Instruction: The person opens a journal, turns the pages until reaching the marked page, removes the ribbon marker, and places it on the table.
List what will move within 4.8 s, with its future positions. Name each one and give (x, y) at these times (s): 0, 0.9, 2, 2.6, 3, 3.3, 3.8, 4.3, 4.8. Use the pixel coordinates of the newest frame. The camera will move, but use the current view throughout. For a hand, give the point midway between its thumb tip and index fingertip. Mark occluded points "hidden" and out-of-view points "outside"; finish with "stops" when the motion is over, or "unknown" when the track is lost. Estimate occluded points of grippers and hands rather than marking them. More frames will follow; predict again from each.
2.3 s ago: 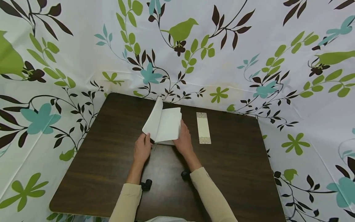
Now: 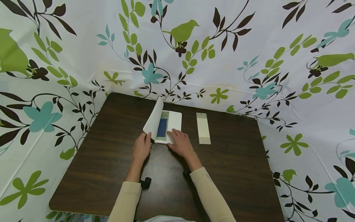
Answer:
blue and green bookmark: (163, 126) (162, 126) (162, 125) (162, 125) (164, 125) (177, 123) (201, 127) (203, 129) (203, 132)
right hand: (166, 139) (160, 139) (162, 132) (164, 130) (167, 129) (180, 127) (205, 131) (207, 133) (176, 136)

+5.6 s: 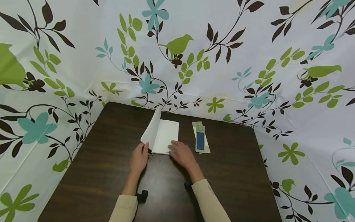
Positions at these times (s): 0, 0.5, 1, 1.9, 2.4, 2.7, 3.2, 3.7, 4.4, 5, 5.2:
right hand: (167, 151) (173, 140) (151, 146) (155, 149) (163, 151) (164, 152) (165, 152) (171, 140) (151, 146) (151, 148) (155, 147)

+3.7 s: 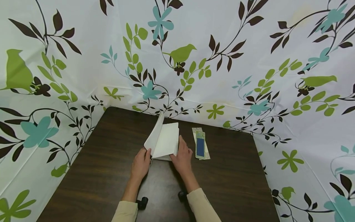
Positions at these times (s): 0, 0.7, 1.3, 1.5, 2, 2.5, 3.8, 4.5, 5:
right hand: (172, 145) (152, 151) (151, 153) (156, 152) (164, 155) (167, 154) (150, 151) (158, 154) (163, 155)

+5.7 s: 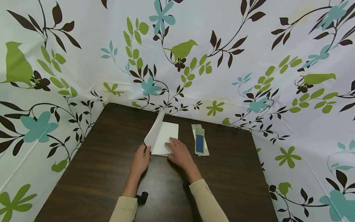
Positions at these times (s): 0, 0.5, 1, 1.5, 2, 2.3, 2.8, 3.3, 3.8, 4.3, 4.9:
right hand: (166, 150) (164, 142) (149, 149) (157, 150) (164, 152) (166, 152) (172, 141) (155, 144) (150, 147) (152, 148) (163, 151)

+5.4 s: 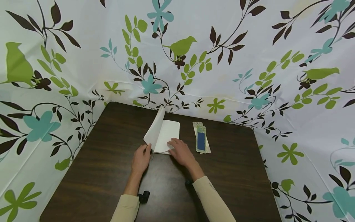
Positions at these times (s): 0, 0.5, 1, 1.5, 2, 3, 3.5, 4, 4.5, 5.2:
right hand: (167, 149) (173, 139) (161, 138) (151, 145) (151, 147) (167, 149) (168, 149) (167, 150) (169, 148) (168, 137)

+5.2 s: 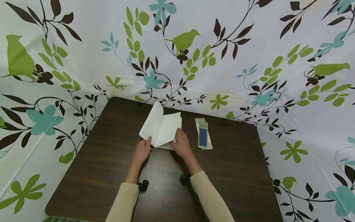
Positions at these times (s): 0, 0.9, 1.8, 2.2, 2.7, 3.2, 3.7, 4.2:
right hand: (170, 133) (153, 140) (165, 141) (166, 140) (166, 133) (153, 137) (151, 139) (166, 132)

